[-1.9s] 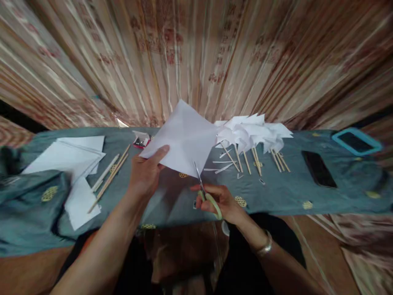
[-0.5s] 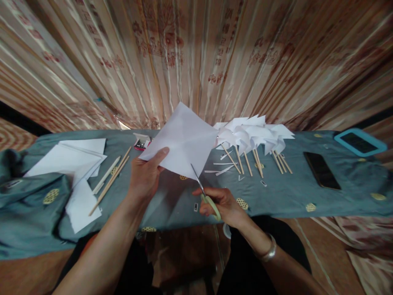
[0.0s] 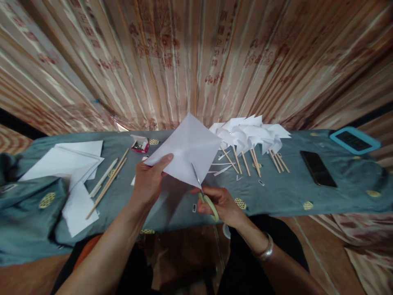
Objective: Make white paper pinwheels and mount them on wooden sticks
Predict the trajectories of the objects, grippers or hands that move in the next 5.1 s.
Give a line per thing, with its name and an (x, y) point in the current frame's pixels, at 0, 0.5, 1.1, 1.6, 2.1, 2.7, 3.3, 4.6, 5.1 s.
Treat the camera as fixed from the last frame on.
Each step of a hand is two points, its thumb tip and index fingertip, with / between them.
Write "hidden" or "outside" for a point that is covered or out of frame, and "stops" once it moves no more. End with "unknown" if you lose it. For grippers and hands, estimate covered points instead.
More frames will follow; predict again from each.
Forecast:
white square paper sheet: (187, 151) (185, 150) (189, 154) (190, 153) (191, 154) (194, 155) (193, 156) (209, 162) (197, 162)
scissors with light green handles: (203, 194) (201, 193) (202, 193) (203, 192) (203, 192) (206, 192) (203, 194) (243, 163) (236, 165)
left hand: (177, 155)/(172, 150) (175, 153)/(172, 148) (177, 154)/(174, 152) (179, 156)/(177, 154) (181, 156)/(178, 153) (184, 160)/(179, 156) (183, 159)/(178, 155) (214, 203)/(209, 178) (197, 179)/(192, 175)
right hand: (196, 210)/(190, 195) (194, 210)/(190, 195) (192, 209)/(190, 194) (194, 205)/(192, 195) (195, 204)/(192, 195) (196, 201)/(195, 195) (195, 205)/(193, 198) (229, 166)/(229, 162) (220, 170)/(224, 162)

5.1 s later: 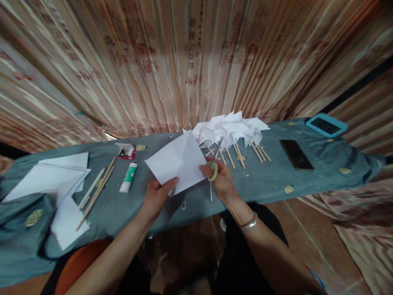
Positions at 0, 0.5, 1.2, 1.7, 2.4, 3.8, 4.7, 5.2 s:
white square paper sheet: (179, 162) (166, 152) (162, 151) (162, 151) (167, 156) (172, 160) stops
scissors with light green handles: (215, 161) (202, 175) (194, 191) (193, 191) (194, 190) (194, 191) stops
left hand: (180, 178)/(177, 175) (160, 161)/(156, 161) (156, 160)/(151, 161) (155, 160)/(150, 161) (160, 164)/(157, 165) (165, 167)/(163, 167) stops
right hand: (200, 167)/(205, 160) (192, 181)/(191, 174) (189, 207)/(185, 200) (189, 208)/(186, 200) (189, 207)/(185, 197) (187, 206)/(186, 197) (184, 206)/(186, 199) (183, 209)/(185, 200)

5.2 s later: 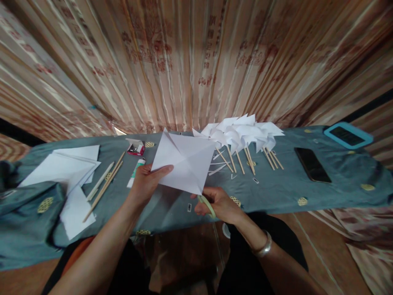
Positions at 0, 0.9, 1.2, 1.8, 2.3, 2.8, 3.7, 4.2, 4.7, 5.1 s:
white square paper sheet: (182, 161) (192, 183) (194, 185) (199, 154) (177, 160) (163, 151) (163, 150) (161, 150) (163, 150) (165, 151)
scissors with light green handles: (202, 197) (231, 166) (223, 170) (232, 158) (210, 167) (197, 187) (187, 201) stops
left hand: (175, 167)/(172, 167) (182, 185)/(180, 185) (180, 176)/(179, 174) (201, 192)/(197, 179) (183, 171)/(177, 165) (173, 162)/(167, 156) (172, 161)/(164, 155) (171, 161)/(163, 156) (171, 161)/(164, 156) (173, 162)/(166, 158)
right hand: (192, 213)/(192, 202) (217, 181)/(220, 161) (211, 181)/(214, 170) (217, 162)/(222, 158) (194, 173)/(199, 166) (184, 197)/(186, 188) (179, 214)/(176, 209) (177, 216)/(177, 208) stops

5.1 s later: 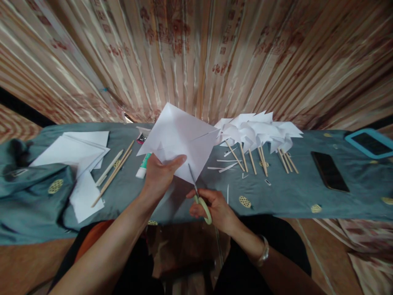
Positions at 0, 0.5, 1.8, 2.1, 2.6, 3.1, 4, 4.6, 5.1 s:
white square paper sheet: (179, 143) (182, 143) (188, 150) (188, 150) (189, 151) (191, 151) (192, 152) (191, 153) (172, 147)
scissors with light green handles: (197, 193) (197, 192) (200, 191) (201, 191) (202, 192) (202, 190) (203, 190) (203, 191) (229, 187)
left hand: (188, 155)/(180, 150) (185, 156)/(178, 149) (192, 163)/(184, 155) (192, 163)/(185, 156) (193, 165)/(186, 158) (194, 165)/(186, 157) (196, 168)/(188, 162) (196, 167)/(187, 161) (178, 160)/(169, 148)
right hand: (187, 209)/(188, 200) (187, 208)/(189, 199) (188, 206)/(190, 194) (188, 205)/(191, 195) (189, 204)/(191, 194) (189, 203)/(191, 194) (190, 200)/(193, 197) (191, 200)/(191, 197) (226, 196)/(218, 193)

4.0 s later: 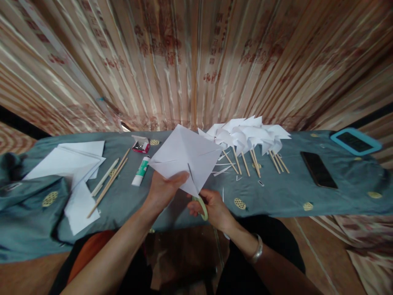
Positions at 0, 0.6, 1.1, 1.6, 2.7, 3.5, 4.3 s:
white square paper sheet: (185, 158) (185, 160) (166, 155) (201, 201) (188, 155) (165, 148) (173, 152)
scissors with light green handles: (198, 195) (198, 196) (222, 191) (228, 168) (222, 165) (195, 198) (193, 199)
left hand: (190, 173)/(182, 168) (190, 173)/(182, 167) (173, 167)/(164, 156) (193, 202)/(192, 191) (202, 178)/(192, 160) (177, 157)/(169, 152) (183, 161)/(175, 155)
right hand: (185, 206)/(189, 202) (186, 206)/(187, 202) (219, 200)/(212, 197) (221, 174)/(216, 169) (209, 167)/(211, 161) (185, 208)/(182, 200) (185, 210)/(181, 205)

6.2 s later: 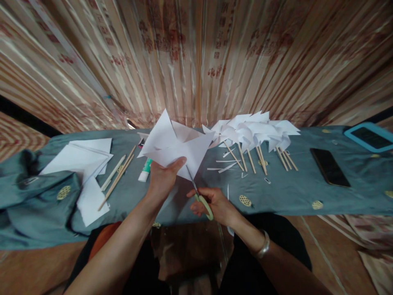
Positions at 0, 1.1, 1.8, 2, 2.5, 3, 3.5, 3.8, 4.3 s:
white square paper sheet: (176, 146) (182, 147) (183, 147) (186, 149) (189, 152) (190, 154) (188, 155) (190, 155) (173, 150)
left hand: (187, 157)/(178, 152) (188, 159)/(182, 156) (188, 160)/(184, 155) (190, 164)/(186, 159) (193, 166)/(187, 161) (194, 167)/(189, 164) (194, 168)/(188, 165) (194, 168)/(188, 165) (181, 159)/(174, 154)
right hand: (188, 210)/(188, 199) (190, 204)/(191, 196) (189, 204)/(191, 196) (189, 204)/(191, 194) (190, 201)/(193, 195) (190, 199)/(194, 198) (190, 199)/(195, 199) (191, 198)/(194, 198) (194, 209)/(196, 194)

